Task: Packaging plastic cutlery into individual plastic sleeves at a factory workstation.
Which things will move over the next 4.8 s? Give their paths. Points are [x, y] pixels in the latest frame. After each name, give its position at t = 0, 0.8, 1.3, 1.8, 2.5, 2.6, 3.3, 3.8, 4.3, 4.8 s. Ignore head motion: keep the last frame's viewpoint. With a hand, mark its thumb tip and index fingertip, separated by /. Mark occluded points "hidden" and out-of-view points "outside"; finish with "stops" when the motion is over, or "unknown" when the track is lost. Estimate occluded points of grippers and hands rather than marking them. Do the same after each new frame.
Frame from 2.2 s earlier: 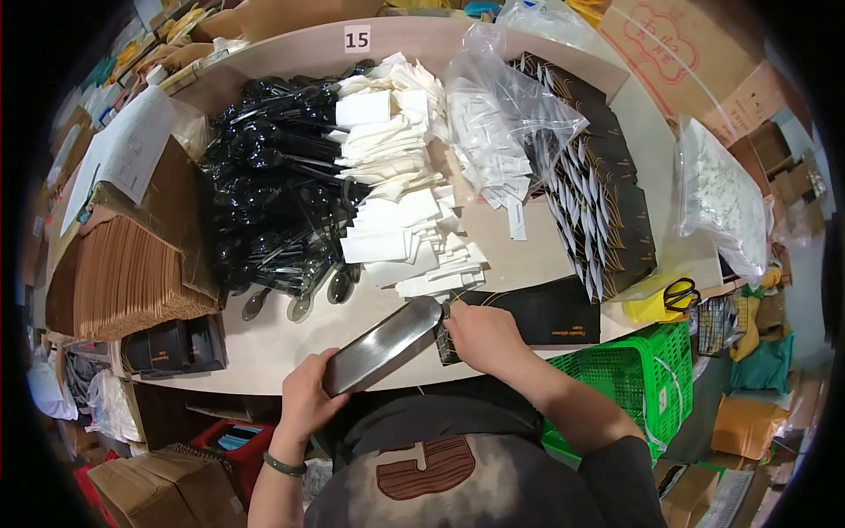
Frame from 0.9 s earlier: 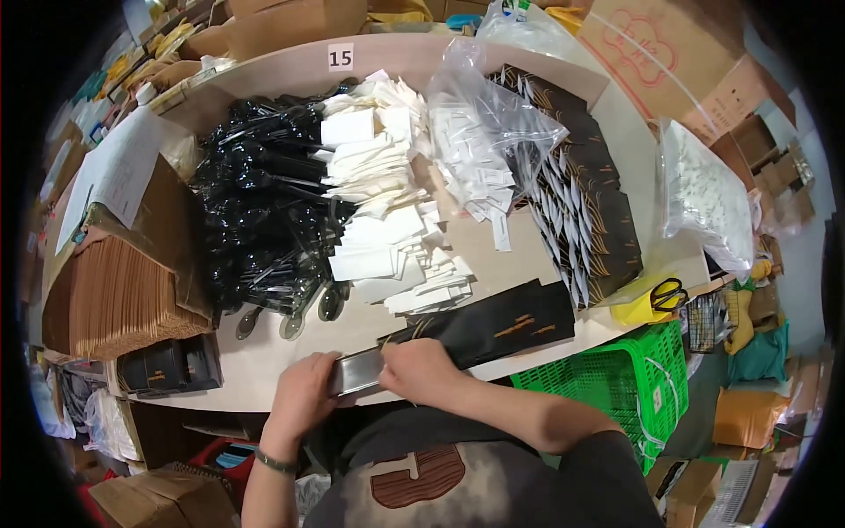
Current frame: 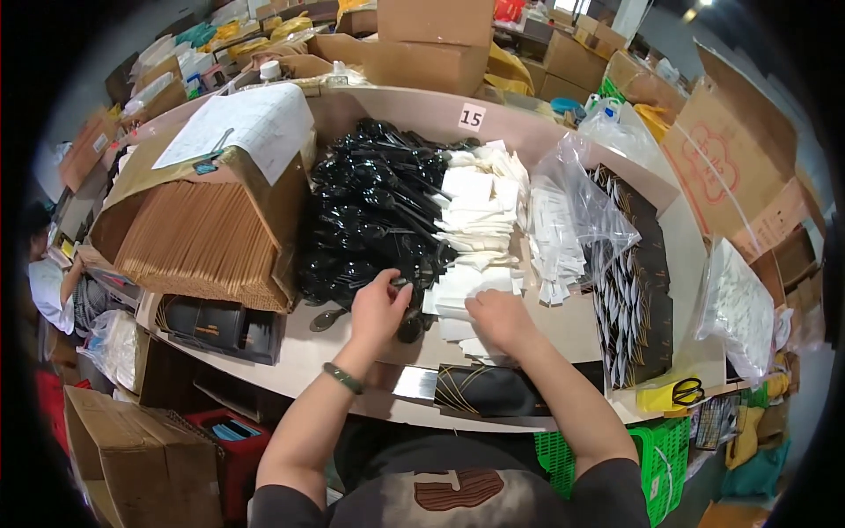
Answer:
long metal scoop: [413, 383] [413, 383] [413, 383] [413, 383] [413, 383] [413, 383] [443, 331] [482, 380] [438, 397] [438, 386]
black sleeve with gold print: [512, 391] [522, 393] [535, 394] [539, 389] [521, 398] [521, 397] [643, 329] [653, 340] [653, 340] hidden
black sleeve with gold print: hidden hidden hidden hidden hidden hidden [546, 387] [558, 386] [544, 387] [526, 387]
dark plastic spoon: [403, 281] [363, 354] [404, 379] [404, 379] [412, 384] [420, 383] hidden hidden hidden hidden
folded white napkin: [456, 302] [385, 379] [411, 372] [409, 373] [413, 393] hidden hidden hidden hidden hidden
small white sachet: [509, 328] [386, 368] hidden hidden hidden hidden hidden hidden hidden hidden
left hand: [410, 293]/[397, 274] [342, 366]/[342, 364] [330, 323]/[326, 314] [207, 260]/[206, 254] [390, 375]/[378, 364] [412, 382]/[403, 365] [393, 374]/[386, 347] [432, 431]/[435, 401] [383, 421]/[399, 385] [389, 394]/[390, 367]
right hand: [478, 315]/[479, 314] [413, 391]/[415, 381] [439, 409]/[427, 388] [450, 410]/[439, 389] [444, 415]/[443, 388] [446, 415]/[449, 388] [557, 332]/[578, 331] [471, 409]/[485, 391] [453, 398]/[462, 399] [560, 289]/[565, 291]

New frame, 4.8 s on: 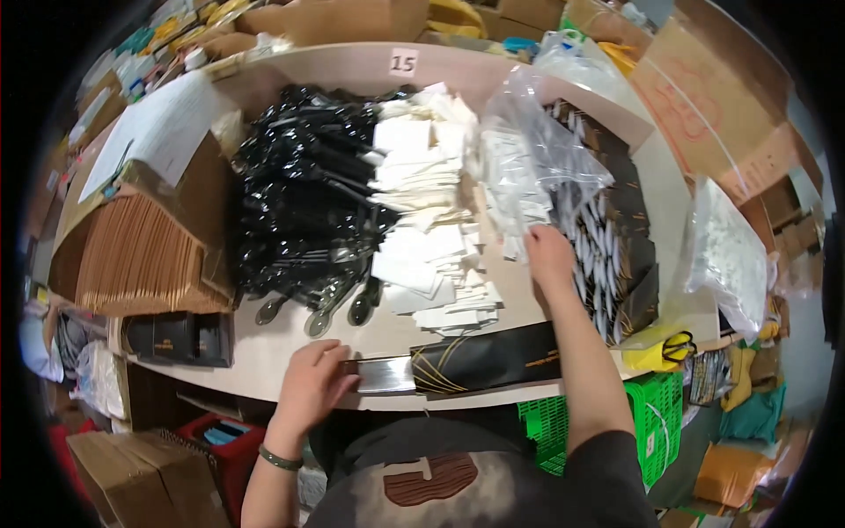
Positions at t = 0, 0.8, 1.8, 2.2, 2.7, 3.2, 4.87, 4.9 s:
long metal scoop: [389, 375] [360, 378] [360, 378] [360, 378] [360, 378] [360, 378] [386, 383] [396, 379]
black sleeve with gold print: [494, 360] [494, 360] [497, 360] [512, 362] [515, 359] [485, 375] hidden hidden
dark plastic spoon: hidden [336, 290] [363, 377] [372, 365] [372, 365] [365, 378] hidden hidden
folded white napkin: hidden [401, 284] [380, 368] [369, 360] [384, 349] [368, 361] hidden hidden
small white sachet: [523, 247] hidden [375, 363] hidden hidden hidden hidden hidden
wooden chopsticks: hidden hidden hidden hidden [143, 225] [368, 367] hidden hidden
left hand: [351, 380]/[346, 352] [328, 312]/[327, 304] [335, 372]/[333, 371] [201, 280]/[195, 269] [153, 278]/[156, 273] [340, 368]/[328, 360] [375, 407]/[382, 361] [381, 403]/[386, 356]
right hand: [529, 240]/[536, 242] [437, 300]/[431, 292] [431, 396]/[431, 367] [414, 392]/[394, 371] [419, 384]/[395, 366] [405, 399]/[387, 375] [417, 354]/[429, 355] [427, 334]/[438, 334]

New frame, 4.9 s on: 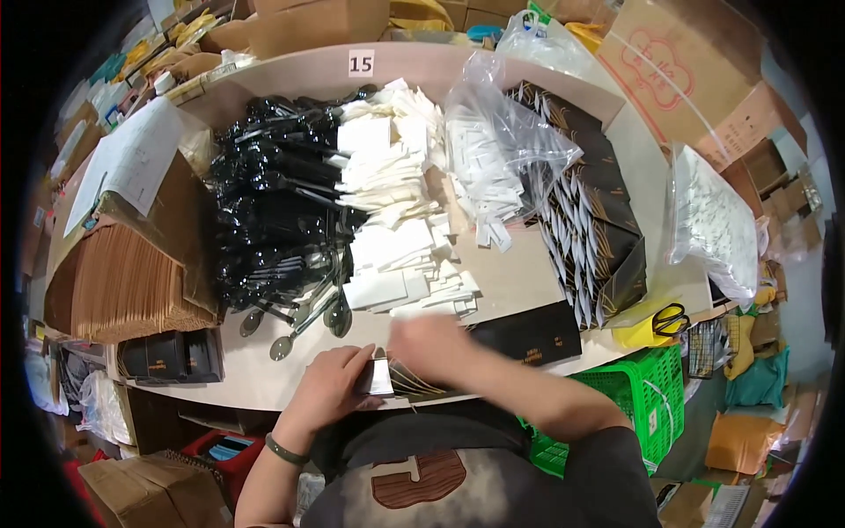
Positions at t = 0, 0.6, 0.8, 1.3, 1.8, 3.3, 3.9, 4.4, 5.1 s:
long metal scoop: [379, 376] [357, 377] [357, 377] [357, 377] [357, 377] [357, 377] [370, 376] [493, 380] [367, 376]
black sleeve with gold print: [500, 343] [500, 343] [500, 343] [500, 343] [468, 355] [478, 371] [497, 350] hidden hidden
black sleeve with gold print: hidden hidden hidden hidden hidden hidden hidden [506, 341] [466, 355]
dark plastic spoon: hidden [314, 315] [312, 322] [305, 336] [328, 364] [367, 382] hidden hidden hidden
folded white napkin: [378, 290] [373, 289] [371, 293] [368, 350] [349, 374] [365, 360] hidden hidden hidden
small white sachet: hidden hidden [377, 282] [371, 320] [347, 369] hidden hidden hidden hidden
wooden chopsticks: hidden hidden hidden hidden hidden [358, 367] [375, 362] hidden hidden
left hand: [369, 402]/[369, 355] [303, 346]/[298, 331] [306, 345]/[297, 338] [296, 355]/[286, 352] [309, 373]/[308, 374] [337, 374]/[326, 364] [361, 380]/[354, 355] [428, 423]/[428, 397] [366, 393]/[357, 349]
right hand: [408, 329]/[420, 328] [412, 295]/[409, 290] [397, 293]/[397, 289] [377, 342]/[387, 332] [372, 383]/[372, 369] [400, 401]/[383, 374] [413, 377]/[400, 367] [440, 372]/[447, 352] [459, 267]/[461, 265]

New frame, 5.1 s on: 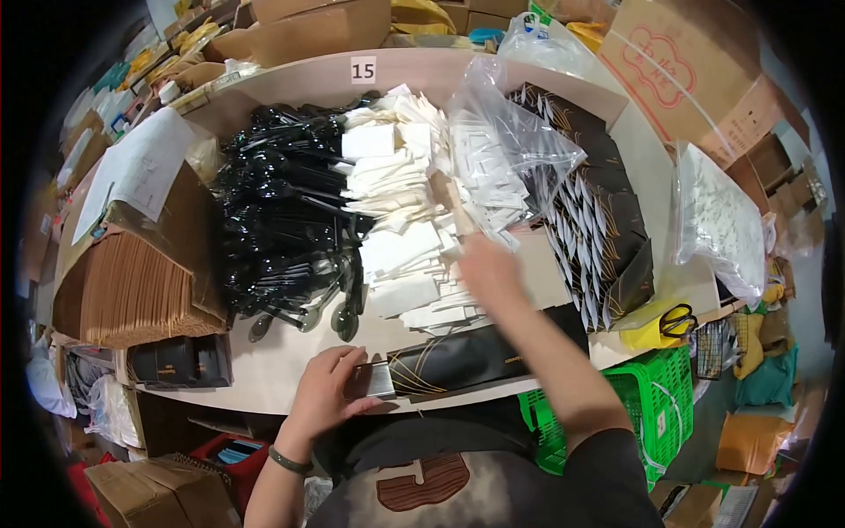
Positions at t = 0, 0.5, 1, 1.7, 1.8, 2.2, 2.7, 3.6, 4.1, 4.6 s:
long metal scoop: [376, 379] [348, 381] [348, 381] [348, 381] [348, 381] [348, 381] [348, 381] [348, 381] [366, 328] [397, 352]
black sleeve with gold print: [481, 359] [481, 359] [481, 359] [479, 358] [478, 356] [501, 353] [507, 351] [492, 369] [632, 241] hidden
dark plastic spoon: hidden [330, 301] [322, 306] [333, 361] [343, 373] [361, 379] [361, 379] hidden hidden hidden
folded white napkin: [405, 294] [399, 295] [345, 357] [340, 383] [334, 384] [360, 372] [369, 370] hidden hidden hidden
small white sachet: [463, 224] [420, 276] [369, 337] [354, 373] [358, 375] hidden hidden hidden hidden hidden
left hand: [375, 396]/[366, 352] [337, 322]/[324, 306] [315, 327]/[310, 314] [309, 374]/[311, 371] [319, 386]/[319, 384] [206, 289]/[200, 291] [153, 306]/[161, 302] [402, 385]/[384, 354] [360, 399]/[346, 376] [375, 400]/[364, 368]
right hand: [470, 270]/[471, 268] [442, 295]/[437, 286] [385, 356]/[392, 344] [382, 394]/[384, 379] [390, 388]/[380, 363] [414, 393]/[390, 376] [418, 396]/[392, 381] [413, 397]/[401, 370] [528, 281]/[527, 264] [443, 364]/[467, 363]

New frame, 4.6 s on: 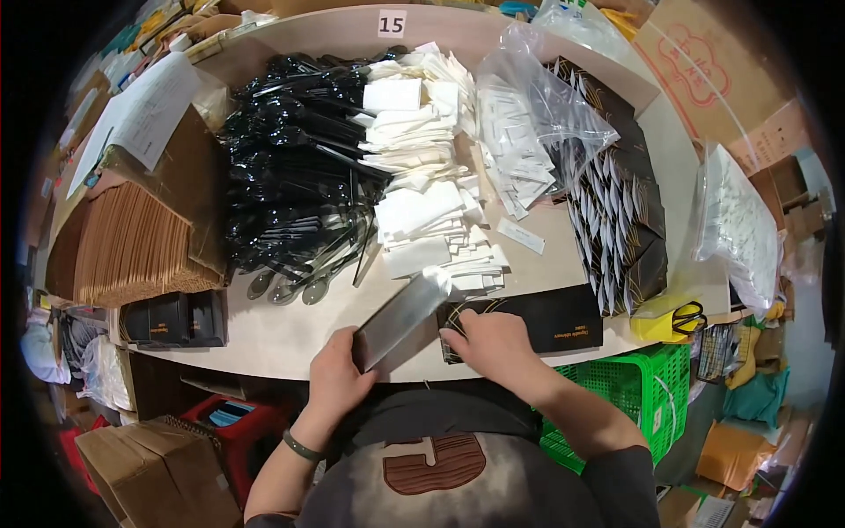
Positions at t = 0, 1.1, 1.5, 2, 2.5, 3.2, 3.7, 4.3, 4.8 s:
long metal scoop: [400, 321] [356, 349] [356, 349] [356, 349] [356, 349] [356, 349] [356, 349] [356, 349] [384, 346]
black sleeve with gold print: [535, 321] [486, 333] [486, 333] [504, 329] [506, 329] [508, 333] [515, 329] [511, 347] [510, 342]
dark plastic spoon: hidden [338, 266] [316, 283] [312, 328] [325, 338] [350, 310] [350, 310] [386, 335] hidden
folded white napkin: [416, 256] [407, 264] [408, 263] [355, 358] [364, 342] [363, 311] [377, 325] [384, 330] hidden
small white sachet: [520, 235] [418, 251] [406, 249] [348, 338] hidden hidden hidden hidden hidden
wooden chopsticks: hidden hidden hidden hidden hidden hidden [302, 303] [375, 307] hidden
left hand: [374, 370]/[364, 337] [325, 286]/[317, 280] [304, 304]/[299, 297] [302, 348]/[299, 336] [350, 357]/[358, 340] [158, 247]/[157, 237] [264, 326]/[267, 321] [362, 311]/[341, 294] [376, 362]/[377, 320]
right hand: [446, 337]/[471, 337] [431, 270]/[431, 263] [427, 258]/[431, 252] [376, 355]/[378, 341] [399, 366]/[387, 339] [408, 346]/[393, 331] [423, 360]/[406, 341] [423, 356]/[425, 331] [415, 372]/[395, 352]

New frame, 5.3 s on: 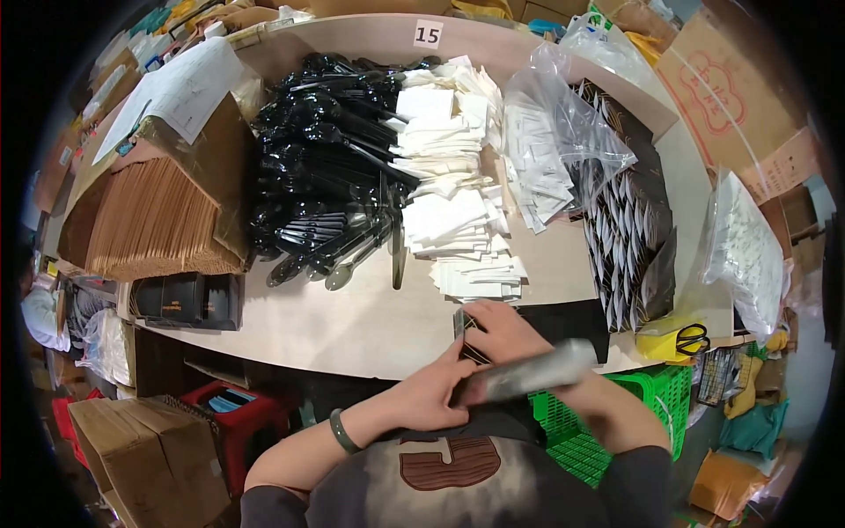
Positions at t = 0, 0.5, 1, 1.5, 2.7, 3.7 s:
long metal scoop: [526, 374] [415, 346] [380, 327] [401, 339] [366, 329] [366, 329]
black sleeve with gold print: [548, 327] [541, 332] [532, 333] [504, 341] [504, 341] [505, 334]
dark plastic spoon: hidden hidden hidden hidden [291, 288] [356, 313]
folded white napkin: hidden hidden hidden hidden [412, 259] [370, 331]
left hand: [470, 409]/[486, 372] [375, 386]/[374, 343] [474, 364]/[493, 299] [389, 329]/[385, 298] [290, 306]/[288, 291] [335, 332]/[345, 317]
right hand: [473, 368]/[467, 337] [459, 337]/[472, 342] [509, 358]/[514, 328] [545, 222]/[547, 221] [427, 288]/[435, 284] [401, 333]/[398, 314]

